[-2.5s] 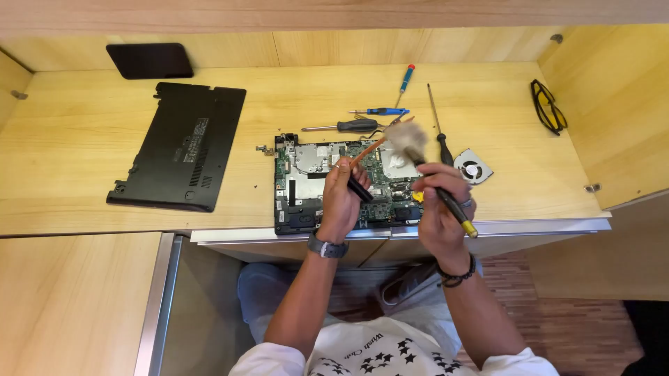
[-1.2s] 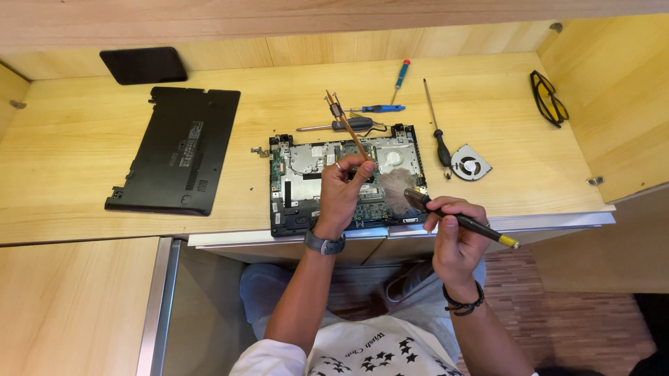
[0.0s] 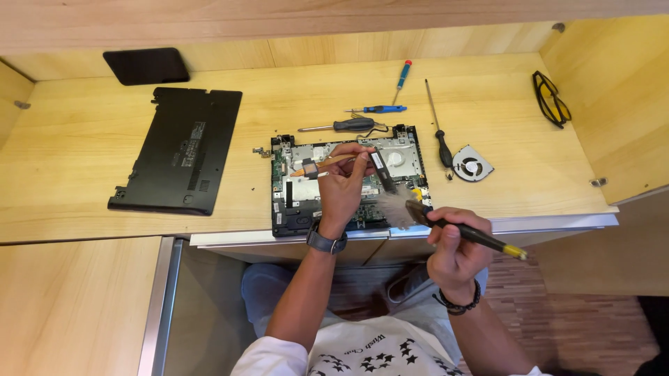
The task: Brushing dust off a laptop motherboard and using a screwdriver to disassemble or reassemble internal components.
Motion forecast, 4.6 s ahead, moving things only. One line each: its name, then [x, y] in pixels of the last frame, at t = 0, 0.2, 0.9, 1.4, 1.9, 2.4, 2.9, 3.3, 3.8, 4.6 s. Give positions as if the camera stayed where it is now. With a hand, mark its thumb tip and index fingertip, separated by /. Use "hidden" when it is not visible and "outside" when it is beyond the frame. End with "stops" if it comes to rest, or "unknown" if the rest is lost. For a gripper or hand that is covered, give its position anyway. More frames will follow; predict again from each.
paintbrush with black and yellow handle: [447, 222] [449, 232] [453, 194] [443, 215] [413, 200] [433, 196] [454, 210] [422, 222] [414, 221] [409, 200]
copper heat pipe with black heatsink: [343, 158] [335, 155] [348, 170] [340, 162] [363, 165] [362, 172] [345, 167] [338, 165] [341, 160] [372, 166]
left hand: [365, 153]/[366, 151] [360, 152]/[361, 151] [377, 162]/[385, 167] [363, 156]/[370, 160] [368, 187]/[373, 192] [377, 176]/[388, 181] [367, 163]/[376, 166] [360, 160]/[369, 162] [365, 162]/[372, 164] [375, 206]/[377, 212]
right hand: [453, 222]/[448, 219] [457, 219]/[450, 222] [463, 187]/[458, 188] [447, 200]/[440, 205] [410, 200]/[407, 201] [440, 187]/[428, 195] [465, 201]/[457, 202] [425, 213]/[412, 220] [417, 213]/[409, 215] [406, 199]/[401, 199]

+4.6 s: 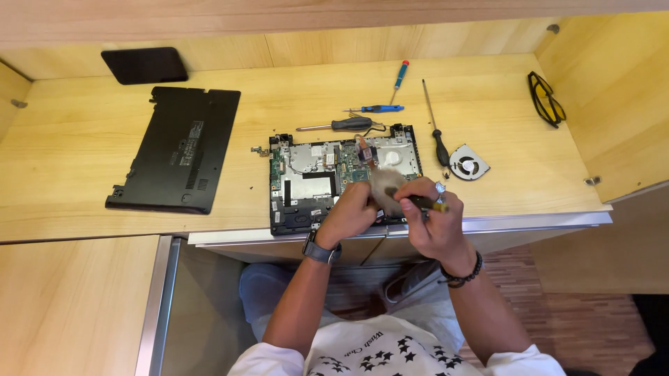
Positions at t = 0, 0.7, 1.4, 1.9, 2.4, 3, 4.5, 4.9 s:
paintbrush with black and yellow handle: [408, 197] [437, 199] [419, 205] [419, 212] [469, 147] [507, 136] [515, 133] [515, 133]
copper heat pipe with black heatsink: [371, 166] [372, 161] [373, 176] [370, 180] [358, 171] [348, 149] [456, 108] [454, 111]
left hand: [375, 206]/[376, 211] [380, 212]/[382, 218] [366, 204]/[369, 211] [375, 200]/[374, 207] [365, 181]/[368, 191] [335, 161]/[345, 151] [467, 127]/[453, 125] [466, 129]/[454, 125]
right hand: [405, 197]/[400, 197] [435, 199]/[429, 196] [423, 196]/[414, 201] [424, 196]/[417, 205] [471, 162]/[472, 152] [470, 156]/[495, 137] unknown

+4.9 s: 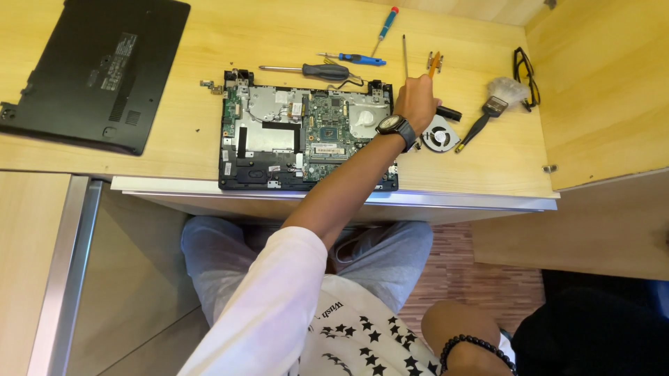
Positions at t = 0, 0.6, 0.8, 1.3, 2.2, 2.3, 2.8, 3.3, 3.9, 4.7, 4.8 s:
small wireless card with white label: [297, 107] [297, 107] [297, 107] [297, 107] [284, 112] [284, 113] [281, 112] [289, 115] stops
left hand: [439, 102]/[428, 96] [290, 91]/[290, 85] [295, 109]/[294, 97] [304, 151]/[304, 97] [291, 121]/[296, 108] [289, 127]/[294, 111] [294, 142]/[287, 111] [282, 124]/[293, 97] [282, 180]/[283, 171] [289, 177]/[286, 176] [289, 176]/[285, 178]

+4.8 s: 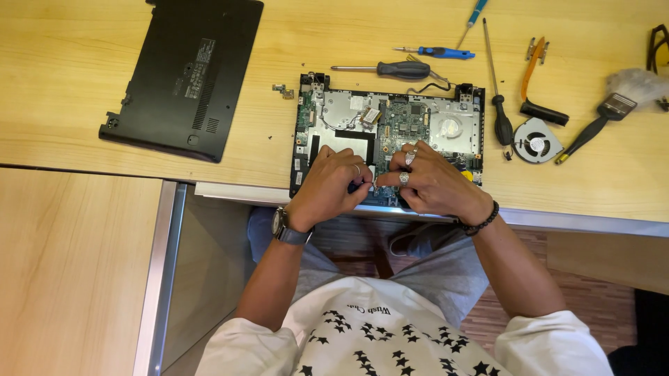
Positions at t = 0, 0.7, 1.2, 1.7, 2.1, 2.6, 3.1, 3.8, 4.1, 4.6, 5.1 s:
left hand: [369, 183]/[365, 186] [353, 186]/[355, 185] [332, 194]/[337, 183] [328, 194]/[341, 182] [355, 193]/[356, 193] [339, 186]/[336, 190] [337, 183]/[333, 187] [355, 198]/[351, 180] [296, 160]/[302, 160] [319, 181]/[326, 170] [312, 184]/[315, 170]
right hand: [405, 180]/[389, 190] [409, 176]/[388, 173] [379, 197]/[376, 180] [377, 199]/[377, 184] [377, 203]/[381, 186] [376, 199]/[377, 185] [431, 146]/[428, 135] [521, 131]/[529, 130] [518, 131]/[524, 132] [521, 132]/[526, 133] [585, 140]/[602, 127]

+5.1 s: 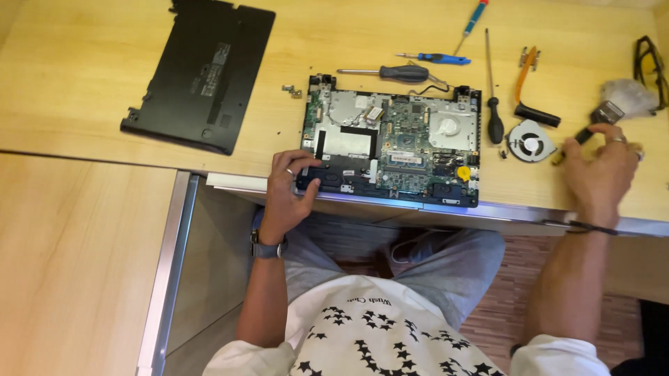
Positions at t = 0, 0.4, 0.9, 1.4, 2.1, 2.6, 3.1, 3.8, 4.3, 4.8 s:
paintbrush with black and yellow handle: [600, 118] outside [327, 159] [318, 164] [392, 117] [399, 179] [367, 167] [522, 167] [388, 185] [555, 203]
left hand: [317, 178]/[320, 165] [305, 173]/[302, 153] [335, 189]/[296, 155] [336, 191]/[289, 154] [339, 191]/[293, 155] [338, 192]/[294, 156] [338, 190]/[294, 155] [338, 189]/[299, 155] stops
right hand: [574, 143]/[589, 130] [623, 155]/[633, 142] [348, 148]/[334, 148] [328, 137]/[321, 142] [408, 107]/[400, 109] [404, 174]/[405, 177] [363, 158]/[365, 161] [523, 158]/[518, 178] [374, 198]/[372, 188] [571, 209]/[564, 204]

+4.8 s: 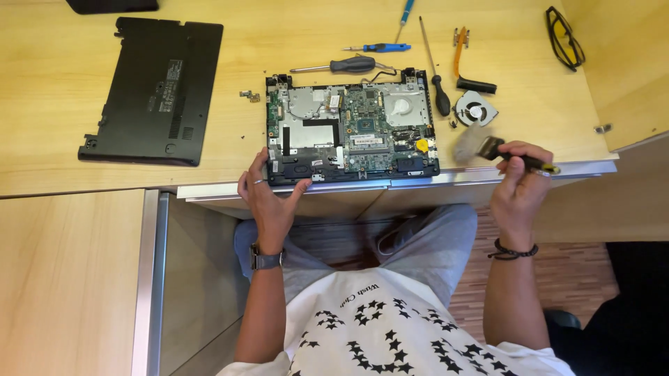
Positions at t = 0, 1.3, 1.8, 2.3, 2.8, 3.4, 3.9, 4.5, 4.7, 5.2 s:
paintbrush with black and yellow handle: [502, 153] [432, 174] [407, 205] [441, 154] [494, 124] [439, 157] [393, 181] [390, 87] [406, 129] [551, 82]
left hand: [312, 182]/[267, 156] [309, 184]/[268, 153] [311, 183]/[273, 152] [309, 183]/[274, 153] [307, 181]/[281, 157] stops
right hand: [516, 156]/[511, 154] [458, 181]/[446, 179] [433, 202]/[419, 201] [438, 167]/[430, 170] [511, 131]/[505, 130] [460, 158]/[450, 158] [391, 196]/[378, 198] [393, 91]/[388, 96] [423, 123]/[412, 129] [536, 108]/[540, 97]

